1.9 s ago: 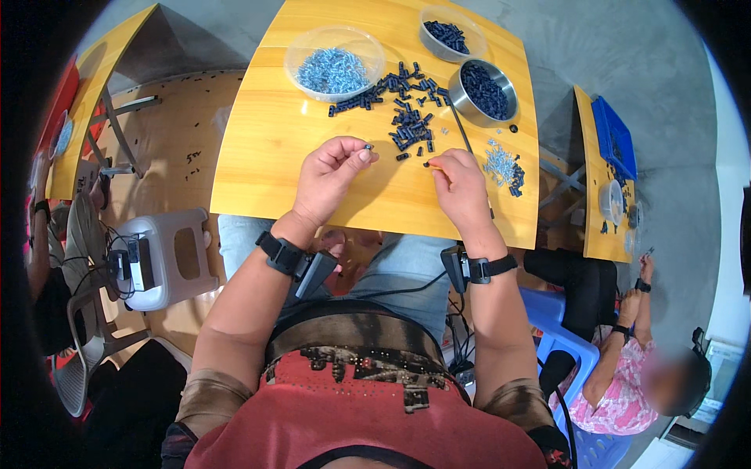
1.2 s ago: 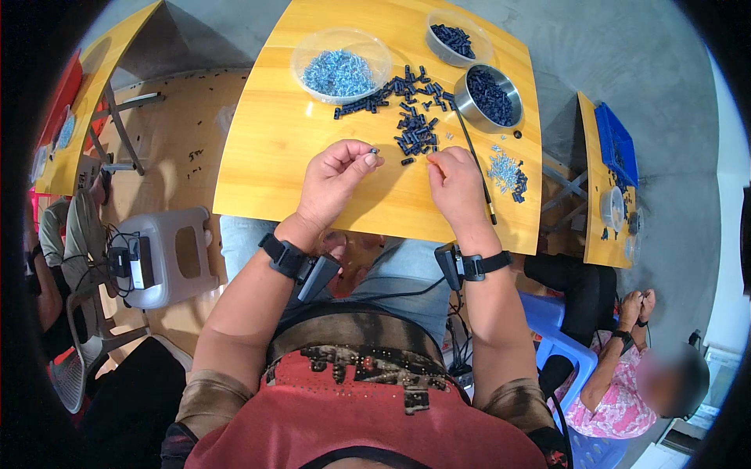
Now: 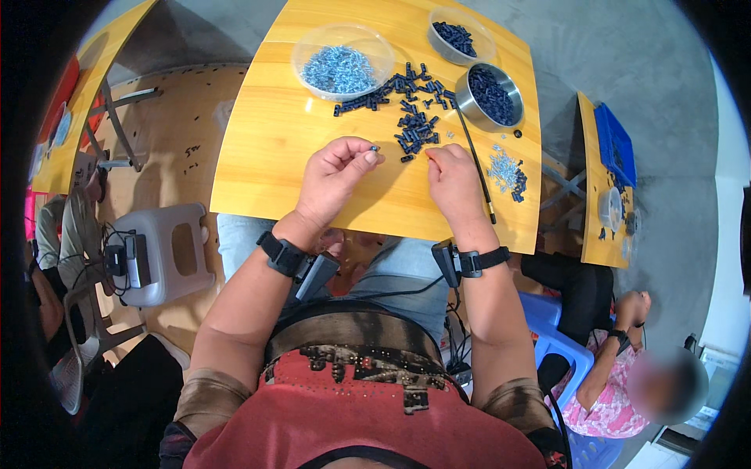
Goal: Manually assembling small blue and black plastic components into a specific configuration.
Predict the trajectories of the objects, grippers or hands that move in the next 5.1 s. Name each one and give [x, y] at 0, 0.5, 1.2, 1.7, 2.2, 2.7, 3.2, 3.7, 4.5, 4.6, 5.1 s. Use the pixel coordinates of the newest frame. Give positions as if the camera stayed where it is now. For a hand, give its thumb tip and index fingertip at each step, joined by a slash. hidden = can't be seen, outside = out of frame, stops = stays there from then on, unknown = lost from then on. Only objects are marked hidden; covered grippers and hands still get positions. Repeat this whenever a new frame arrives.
small black plastic part with blue insert: [374, 148] [377, 148] [416, 207] [410, 213] [400, 219] [403, 259] [399, 265] [396, 258] [394, 251] stops
small black plastic sleeve: [427, 158] hidden hidden [417, 226] [407, 228] [409, 253] [406, 259] [402, 256] [400, 250] stops
left hand: [370, 159]/[373, 154] [371, 160]/[372, 155] [410, 210]/[411, 211] [407, 223]/[404, 217] [393, 230]/[394, 221] [395, 269]/[397, 258] [390, 276]/[395, 266] [391, 266]/[393, 258] [383, 253]/[389, 258] [386, 258]/[390, 259] [386, 256]/[386, 253]
right hand: [432, 165]/[429, 158] [423, 180]/[426, 175] [415, 229]/[423, 223] [418, 232]/[425, 220] [406, 237]/[407, 230] [414, 258]/[416, 249] [412, 267]/[414, 257] [409, 263]/[411, 254] [406, 255]/[408, 246] stops

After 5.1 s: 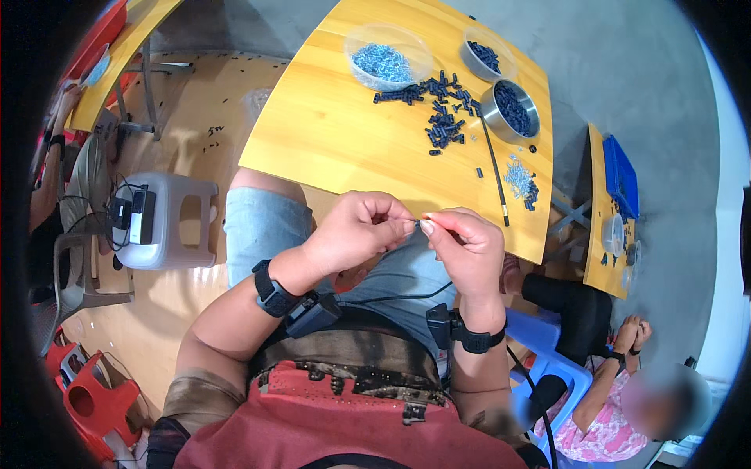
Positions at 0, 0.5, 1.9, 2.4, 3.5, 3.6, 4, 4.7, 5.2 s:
small black plastic part with blue insert: [417, 222] [413, 214] [410, 200] [407, 207] hidden hidden hidden hidden hidden
left hand: [410, 227]/[409, 227] [407, 221]/[404, 223] [399, 202]/[406, 208] [399, 206]/[405, 215] [395, 234]/[401, 240] [394, 232]/[400, 236] [392, 225]/[395, 232] [393, 217]/[397, 226] [396, 218]/[400, 226]
right hand: [426, 231]/[427, 223] [421, 225]/[422, 217] [403, 221]/[416, 197] [400, 223]/[409, 202] [398, 248]/[402, 233] [397, 246]/[401, 231] [390, 240]/[394, 220] [395, 230]/[406, 229] [400, 232]/[407, 231]

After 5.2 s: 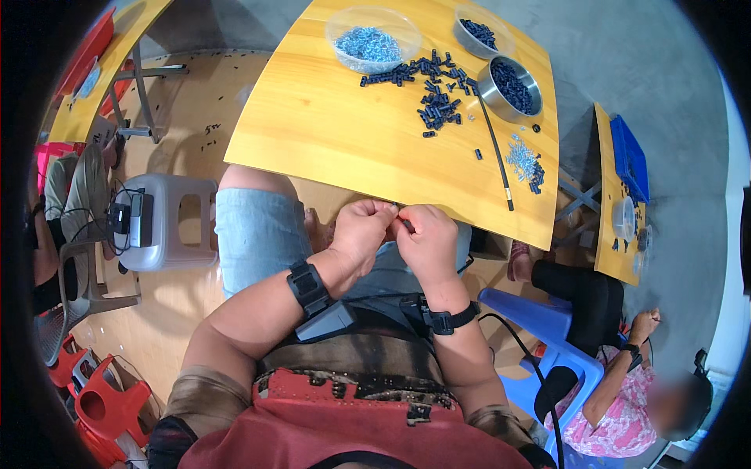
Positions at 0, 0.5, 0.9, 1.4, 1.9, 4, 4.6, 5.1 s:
small black plastic part with blue insert: hidden hidden hidden hidden hidden [407, 163] [413, 159] [393, 136]
left hand: [392, 205]/[397, 214] [391, 207]/[400, 213] [393, 225]/[397, 234] [396, 221]/[400, 227] [401, 216]/[406, 225] [398, 155]/[403, 161] [405, 160]/[410, 163] [389, 142]/[395, 141]
right hand: [396, 221]/[403, 218] [396, 220]/[403, 213] [460, 253]/[468, 239] [500, 239]/[501, 236] [453, 239]/[456, 233] [407, 170]/[414, 164] [417, 173]/[420, 159] [483, 136]/[483, 134]

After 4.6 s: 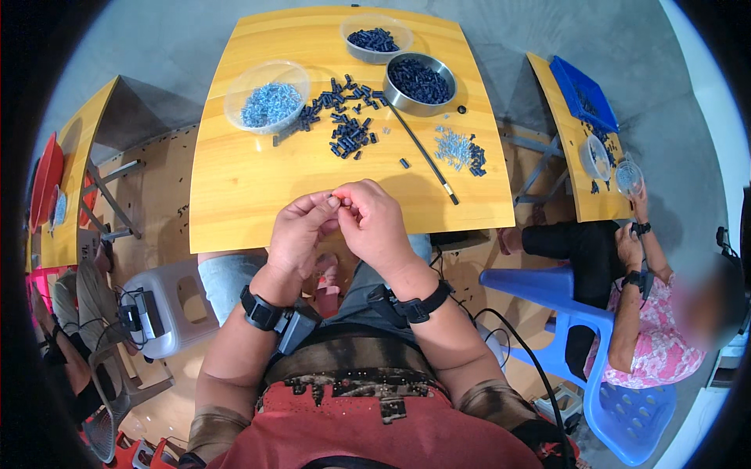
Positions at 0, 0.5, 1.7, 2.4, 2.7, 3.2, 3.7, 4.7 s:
small black plastic part with blue insert: [336, 198] [315, 182] [311, 189] [326, 227] [319, 235] [320, 238] [329, 238] [339, 255]
left hand: [330, 202]/[338, 200] [311, 190]/[319, 185] [305, 194]/[312, 190] [323, 233]/[327, 227] [321, 242]/[324, 239] [322, 247]/[325, 242] [325, 250]/[331, 237] [331, 259]/[342, 255]
right hand: [342, 211]/[339, 198] [403, 143]/[402, 141] [390, 144]/[395, 142] [337, 239]/[339, 235] [333, 245]/[332, 238] [334, 246]/[333, 239] [351, 235]/[351, 231] [348, 253]/[350, 247]

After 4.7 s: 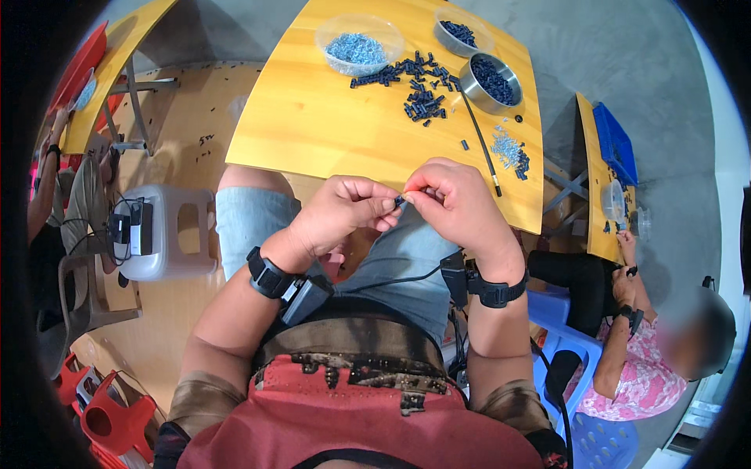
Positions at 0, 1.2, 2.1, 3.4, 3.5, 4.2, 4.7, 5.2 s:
small black plastic part with blue insert: [399, 200] [393, 190] [388, 174] [374, 155] stops
left hand: [389, 203]/[397, 204] [383, 191]/[388, 194] [382, 175]/[385, 181] [365, 158]/[371, 159] stops
right hand: [413, 198]/[416, 194] [390, 203]/[396, 190] [444, 160]/[447, 151] [465, 143]/[467, 142] [466, 140]/[467, 140] [442, 131]/[443, 128] [429, 135]/[429, 133] [424, 140]/[423, 128]

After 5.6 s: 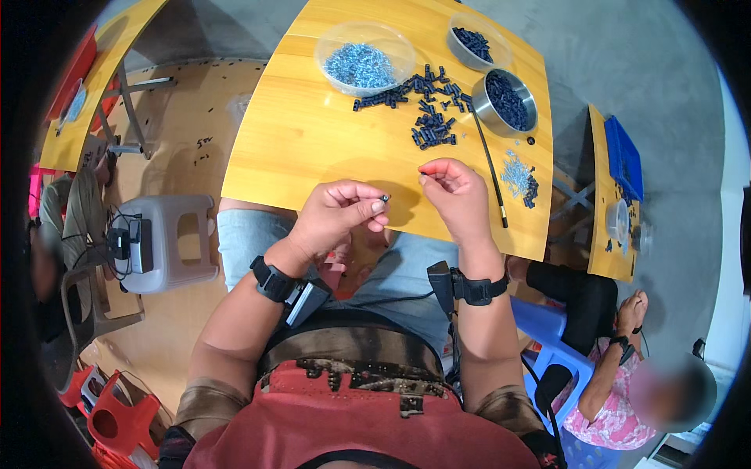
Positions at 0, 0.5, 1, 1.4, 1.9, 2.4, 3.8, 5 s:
small black plastic part with blue insert: [385, 198] [392, 213] [395, 223] [397, 232] [398, 240] [396, 241] [391, 236] [386, 230]
small black plastic sleeve: [422, 174] [402, 213] [411, 226] [407, 231] [403, 243] [400, 246] [395, 238] [387, 231]
left hand: [374, 204]/[382, 200] [382, 223]/[387, 218] unknown
right hand: [419, 182]/[420, 175] [407, 214]/[410, 206] [418, 223]/[419, 213] [415, 231]/[416, 223] [409, 242]/[411, 236] [408, 246]/[409, 240] [399, 231]/[399, 229] [386, 246]/[392, 226]

